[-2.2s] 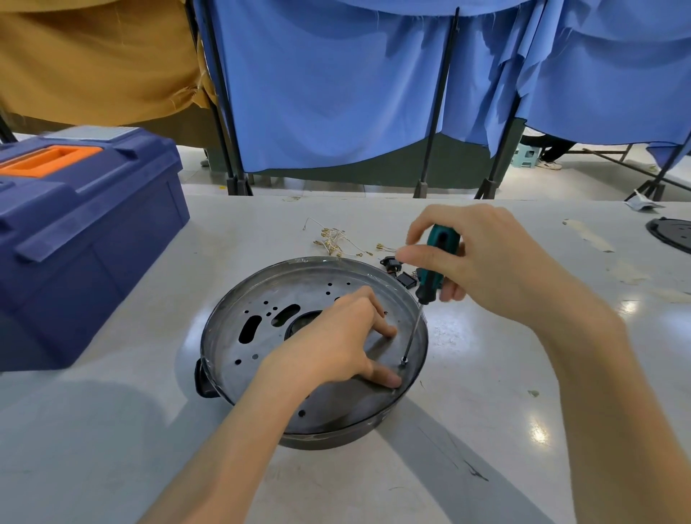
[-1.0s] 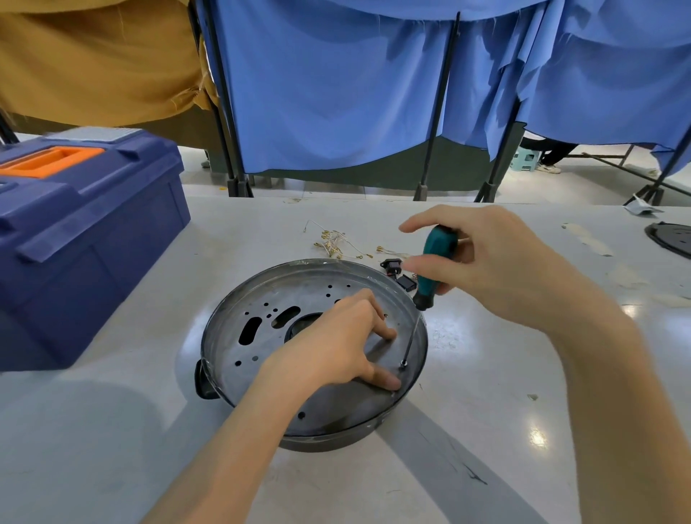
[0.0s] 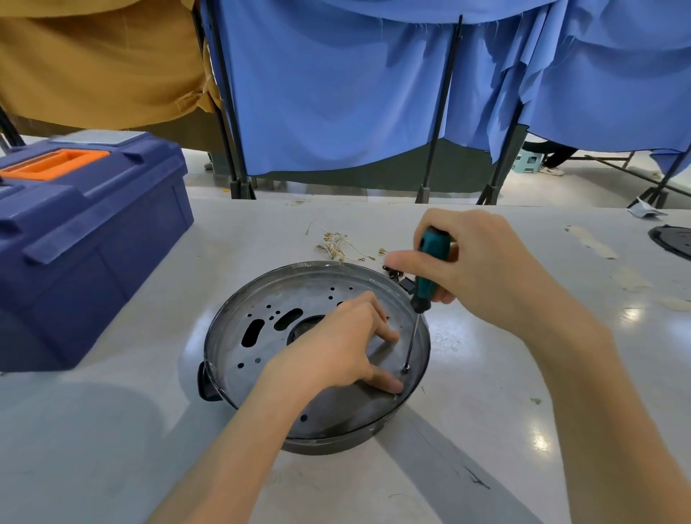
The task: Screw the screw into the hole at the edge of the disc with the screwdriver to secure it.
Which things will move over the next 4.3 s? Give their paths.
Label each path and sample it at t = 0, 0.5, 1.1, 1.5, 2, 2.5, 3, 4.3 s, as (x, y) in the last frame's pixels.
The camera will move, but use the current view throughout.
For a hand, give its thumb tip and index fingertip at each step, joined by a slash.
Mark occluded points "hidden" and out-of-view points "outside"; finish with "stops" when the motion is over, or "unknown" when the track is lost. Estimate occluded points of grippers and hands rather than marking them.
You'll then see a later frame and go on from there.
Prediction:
right hand: (387, 256)/(414, 252) (400, 255)/(412, 250) (411, 281)/(386, 237) (404, 266)/(388, 240) (417, 274)/(396, 235) (407, 267)/(387, 235) (399, 278)/(392, 242) (410, 282)/(392, 245)

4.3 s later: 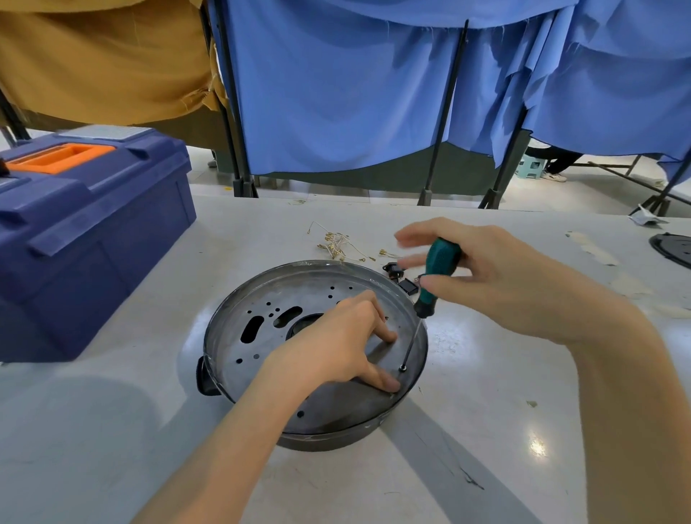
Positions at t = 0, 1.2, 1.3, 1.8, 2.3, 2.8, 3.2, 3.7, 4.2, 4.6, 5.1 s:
teal-handled screwdriver: (428, 298) (421, 291) (413, 288) (427, 291) (420, 297) (406, 300) (411, 303) (418, 297) (422, 297) (417, 299) (415, 302)
left hand: (405, 386)/(401, 328) (429, 305)/(426, 304) (423, 301)/(426, 303) (443, 306)/(441, 297) (413, 311)/(435, 316) (412, 309)/(425, 316) (407, 347)/(420, 319) (396, 402)/(396, 337) (396, 401)/(396, 329) stops
right hand: (410, 282)/(393, 245) (396, 269)/(408, 252) (407, 263)/(398, 217) (411, 255)/(430, 251) (397, 261)/(388, 243) (375, 245)/(408, 264) (383, 268)/(403, 272) (407, 263)/(392, 235) (387, 242)/(411, 254) (385, 252)/(387, 241) (388, 257)/(395, 241)

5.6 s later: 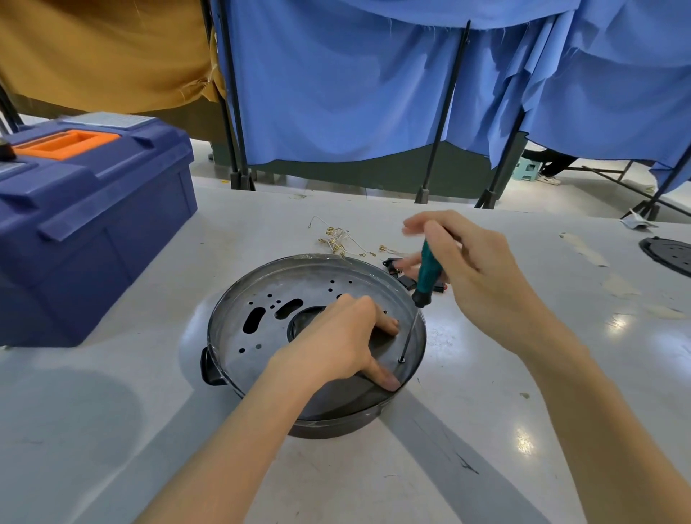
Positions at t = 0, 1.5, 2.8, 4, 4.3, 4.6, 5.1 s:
right hand: (422, 230)/(404, 227) (411, 260)/(408, 213) (400, 259)/(420, 241) (404, 275)/(397, 251) (395, 237)/(433, 263) (422, 253)/(417, 252) (425, 238)/(454, 264)

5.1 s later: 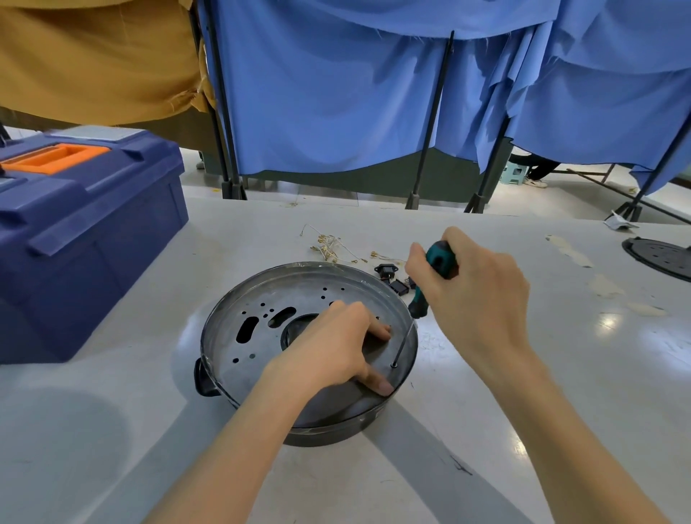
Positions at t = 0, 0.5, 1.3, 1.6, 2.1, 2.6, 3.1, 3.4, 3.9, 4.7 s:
teal-handled screwdriver: (420, 301) (413, 301) (448, 295) (419, 301) (439, 293) (437, 291) (426, 297) (428, 298) (430, 300) (423, 281)
round metal disc in black housing: (309, 350) (309, 350) (309, 350) (308, 348) (309, 352) (309, 357) (299, 369) (299, 371) (298, 371) (297, 366)
silver screw: hidden hidden hidden hidden hidden hidden hidden (415, 318) (419, 321) (370, 263)
left hand: (390, 394)/(388, 327) (391, 393)/(388, 330) (391, 382)/(400, 351) (369, 351)/(377, 319) (328, 276)/(322, 236) (273, 274)/(294, 267) (272, 280)/(303, 274) (274, 280)/(302, 274) (287, 276)/(305, 270) (372, 269)/(371, 271)
right hand: (414, 245)/(442, 270) (392, 268)/(415, 263) (414, 288)/(431, 310) (410, 317)/(429, 310) (407, 292)/(429, 314) (425, 309)/(427, 310) (414, 311)/(415, 307) (418, 314)/(421, 311) (423, 314)/(437, 305) (369, 256)/(374, 268)

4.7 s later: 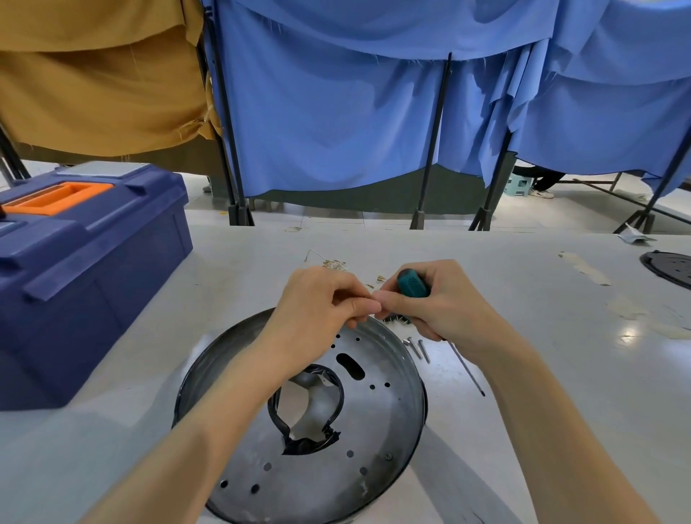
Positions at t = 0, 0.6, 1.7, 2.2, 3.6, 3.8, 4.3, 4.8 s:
teal-handled screwdriver: (432, 316) (404, 329) (420, 349) (421, 353) (422, 354) (422, 354) (419, 354) (425, 359)
round metal disc in black housing: (300, 413) (301, 419) (275, 413) (274, 413) (272, 412) (272, 412) (275, 412) (278, 409)
silver screw: (376, 297) (345, 362) (366, 371) (369, 371) hidden hidden hidden hidden
left hand: (377, 303)/(377, 306) (346, 346)/(339, 352) (367, 354)/(359, 355) (370, 349)/(363, 351) (378, 381)/(380, 360) (375, 381)/(378, 366) (383, 391)/(355, 385) (426, 432)/(372, 391)
right hand: (373, 290)/(380, 302) (397, 346)/(394, 332) (370, 334)/(396, 341) (370, 334)/(392, 342) (369, 335)/(392, 345) (370, 335)/(395, 345) (375, 339)/(394, 346) (385, 343)/(399, 346)

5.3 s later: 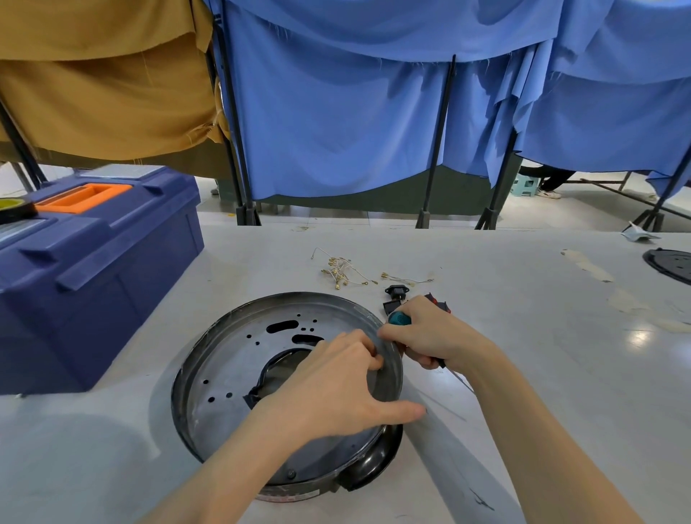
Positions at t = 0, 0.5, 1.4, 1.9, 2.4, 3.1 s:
teal-handled screwdriver: (426, 348) (429, 350) (430, 351) (440, 347) (422, 342) (440, 272)
round metal disc in black housing: (287, 393) (288, 394) (289, 391) (284, 371) (285, 309) (318, 360)
left hand: (425, 408)/(374, 372) (414, 410)/(388, 367) (378, 430)/(395, 346) (378, 394)/(396, 319) (344, 278)/(364, 223) (246, 264)/(290, 240)
right hand: (386, 334)/(400, 335) (377, 331)/(396, 337) (379, 332)/(402, 335) (381, 299)/(400, 335) (365, 302)/(363, 288) (386, 265)/(397, 276)

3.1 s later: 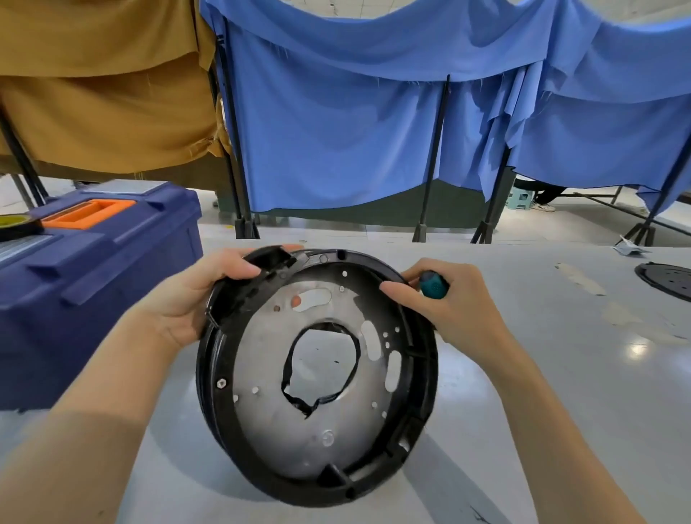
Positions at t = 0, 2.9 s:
right hand: (384, 281)/(396, 292) (377, 306)/(365, 270)

